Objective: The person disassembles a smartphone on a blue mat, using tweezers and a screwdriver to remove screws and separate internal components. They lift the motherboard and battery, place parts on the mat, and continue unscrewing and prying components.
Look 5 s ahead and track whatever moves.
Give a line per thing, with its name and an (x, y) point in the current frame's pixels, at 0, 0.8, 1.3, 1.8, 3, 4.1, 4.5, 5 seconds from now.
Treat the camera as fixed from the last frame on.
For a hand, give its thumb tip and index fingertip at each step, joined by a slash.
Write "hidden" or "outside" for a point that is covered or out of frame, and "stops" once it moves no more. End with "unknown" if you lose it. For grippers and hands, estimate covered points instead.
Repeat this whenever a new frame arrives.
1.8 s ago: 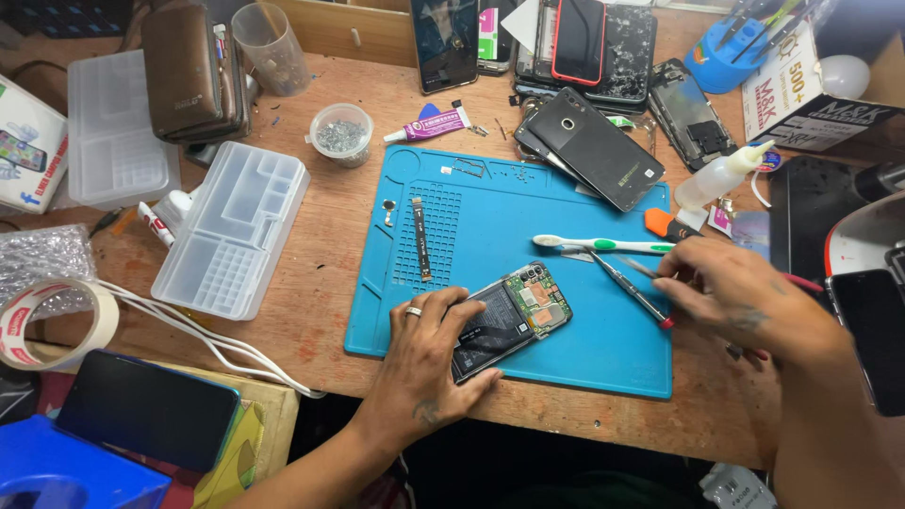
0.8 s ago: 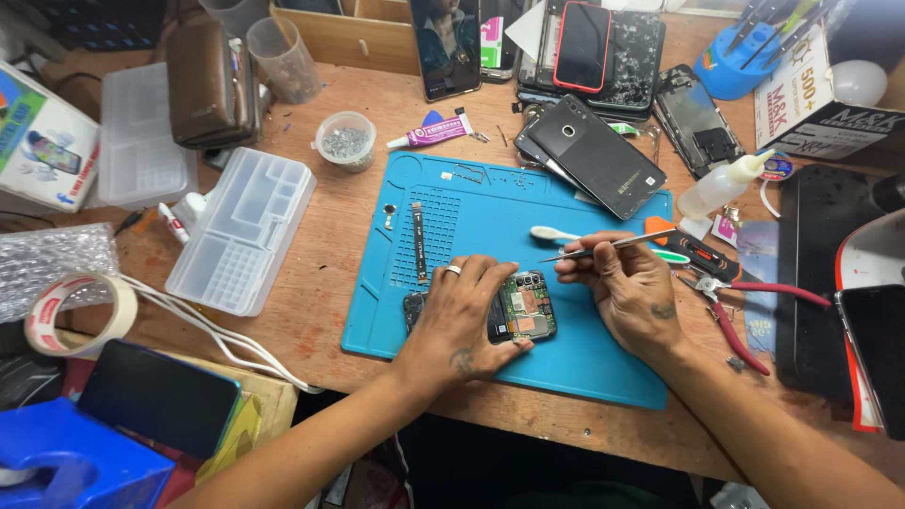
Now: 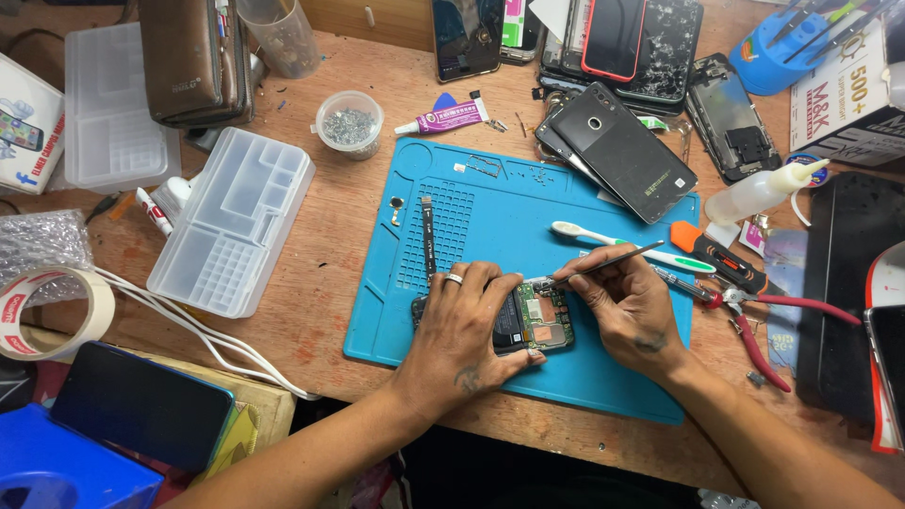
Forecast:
metal tweezers: (601, 263) (600, 254) (607, 254) (603, 253) (587, 288) (621, 303) (620, 306) (629, 289)
left hand: (544, 373)/(515, 281) (545, 373)/(516, 281) (546, 372)/(515, 281) (543, 369)/(515, 282) (520, 368)/(512, 291) (524, 370)/(515, 286) (527, 348)/(503, 272) (505, 349)/(499, 260)
right hand: (576, 282)/(578, 267) (575, 272)/(577, 259) (583, 277)/(580, 267) (586, 269)/(578, 266) (602, 301)/(580, 282) (626, 321)/(618, 299) (622, 326)/(622, 311) (622, 308)/(616, 290)

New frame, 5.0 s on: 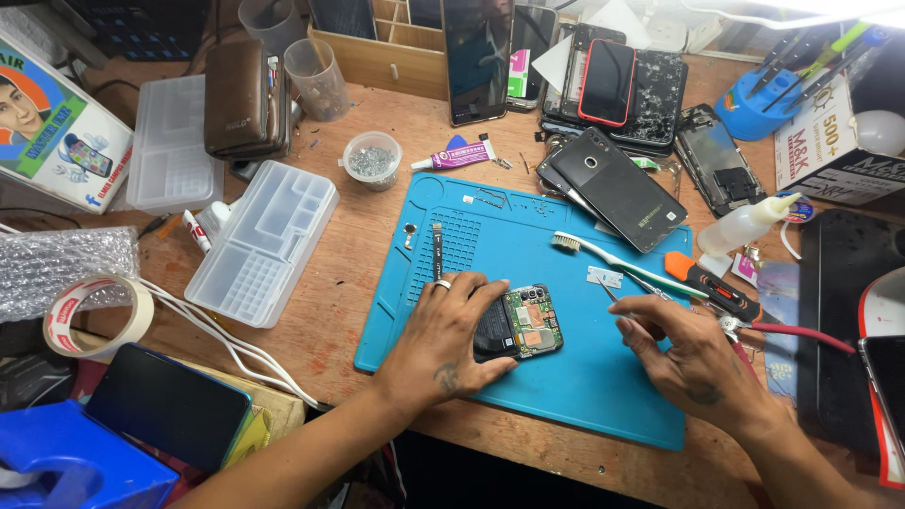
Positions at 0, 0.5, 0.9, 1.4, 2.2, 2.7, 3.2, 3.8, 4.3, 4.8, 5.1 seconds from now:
opened smartphone with exposed board and battery: (491, 327) (501, 327) (509, 342) (554, 371) stops
metal tweezers: (626, 314) (620, 328) (613, 339) (625, 325) (643, 289) (616, 304) (603, 269) (604, 244) (588, 264) (604, 241) (604, 237)
left hand: (508, 367)/(503, 283) (523, 358)/(494, 303) (518, 370)/(492, 312) (521, 378)/(522, 346) (549, 402)/(556, 361) stops
right hand: (620, 331)/(614, 314) (613, 326)/(599, 301) (587, 330)/(585, 311) (603, 316)/(595, 292) (612, 303)/(606, 288) (589, 306)/(589, 289) (581, 289)/(586, 270) (586, 267)/(581, 267) (574, 287)/(575, 272) (585, 266)/(578, 267) (586, 264)/(577, 266)

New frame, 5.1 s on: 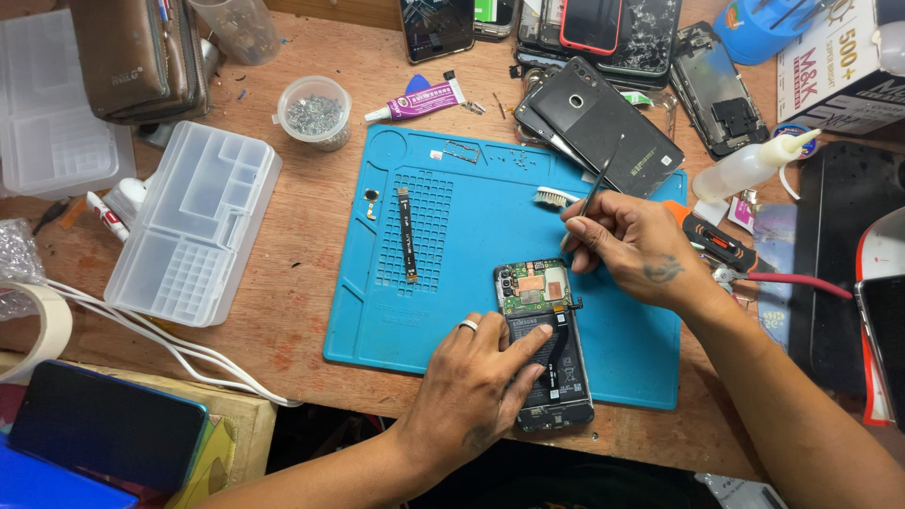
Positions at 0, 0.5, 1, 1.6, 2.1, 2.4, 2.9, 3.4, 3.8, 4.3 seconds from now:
metal tweezers: (594, 189) (597, 180) (516, 250) (518, 244) (515, 244) (514, 242) (517, 240) (521, 252) (518, 248) (515, 247)
left hand: (540, 374)/(544, 330) (539, 373)/(543, 328) (543, 385)/(541, 331) (543, 387)/(542, 331) (543, 386)/(542, 330) (545, 388)/(542, 331) (544, 382)/(544, 327) (521, 336)/(515, 316) (502, 310)/(494, 302) (503, 311)/(493, 303)
right hand: (575, 222)/(565, 224) (569, 210)/(559, 219) (516, 265)/(523, 260) (511, 272)/(535, 260) (517, 271)/(534, 257) (514, 271)/(538, 257) (520, 259)/(536, 255) (524, 270)/(529, 265) stops

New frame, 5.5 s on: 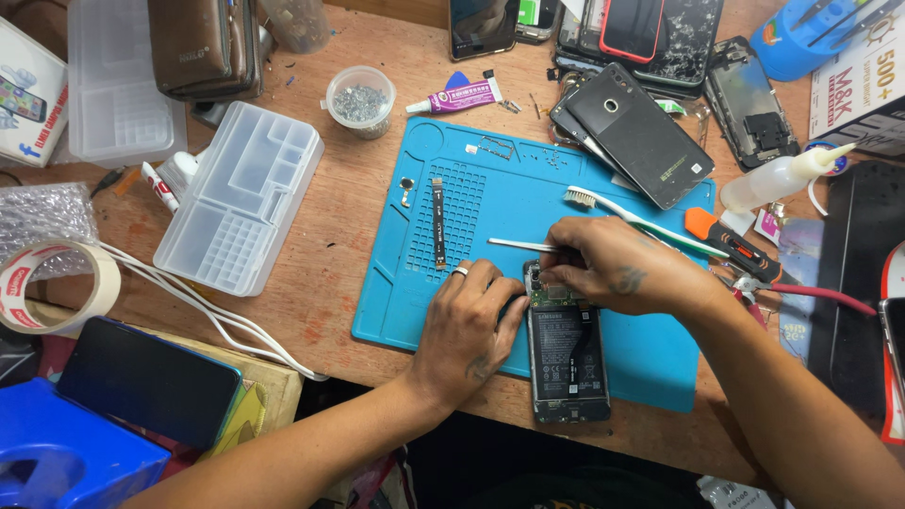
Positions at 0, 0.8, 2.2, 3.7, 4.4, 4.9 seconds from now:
metal tweezers: (540, 247) (571, 168) (523, 122) (545, 265) stops
small black camera module: hidden (557, 195) (500, 147) stops
right hand: (551, 278)/(556, 266) (571, 195)/(572, 194) (520, 137)/(529, 126) (557, 283)/(554, 268) stops

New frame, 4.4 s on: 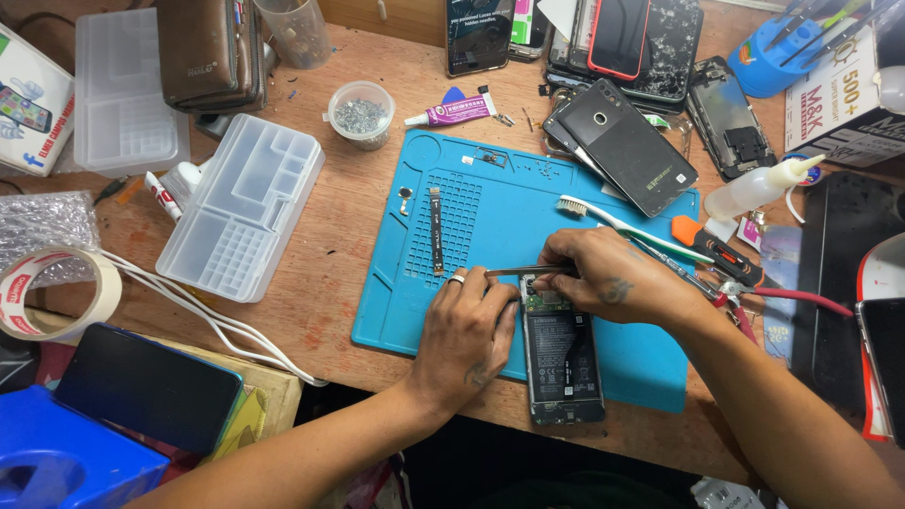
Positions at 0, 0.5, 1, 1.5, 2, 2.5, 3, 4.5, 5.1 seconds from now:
metal tweezers: (537, 270) (537, 270) (548, 252) (509, 145) (533, 146) (540, 278) (544, 317) (535, 328) (543, 338)
right hand: (545, 283)/(549, 274) (542, 285)/(549, 272) (542, 268)/(555, 269) (505, 163)/(527, 164) (527, 170)/(550, 177) (552, 300)/(550, 282) (549, 312)/(565, 301) (547, 318)/(554, 306) (547, 314)/(555, 306)

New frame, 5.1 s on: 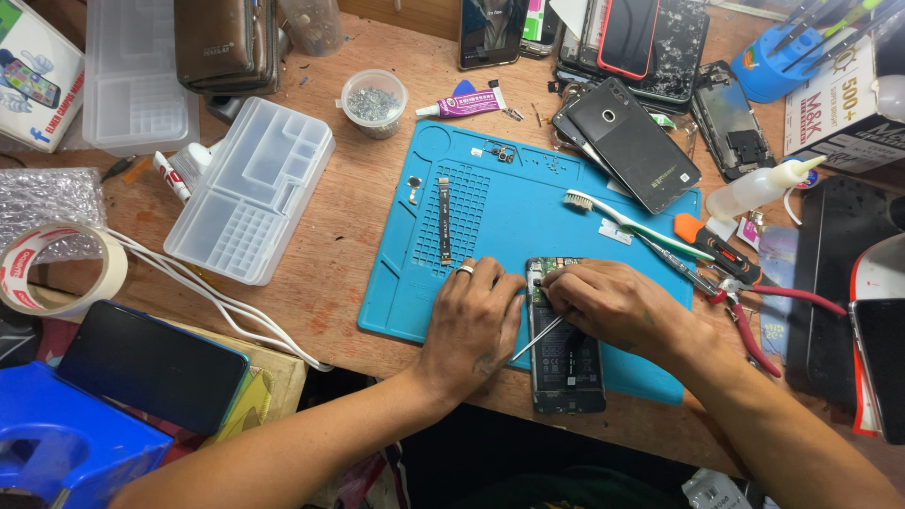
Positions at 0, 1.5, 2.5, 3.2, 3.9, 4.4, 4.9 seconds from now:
metal tweezers: (547, 329) (554, 298) (563, 280) (542, 186) (487, 172) (602, 201) (628, 266)
left hand: (521, 298)/(520, 288) (518, 300)/(519, 290) (546, 321)/(528, 269) (544, 321)/(526, 272) (543, 321)/(523, 275) (543, 320)/(523, 270) (543, 317)/(527, 265)
right hand: (551, 307)/(560, 298) (559, 297)/(561, 281) (561, 279)/(563, 268) (535, 175)/(555, 165) (501, 160)/(496, 143) (580, 200)/(588, 193) (612, 280)/(609, 273)

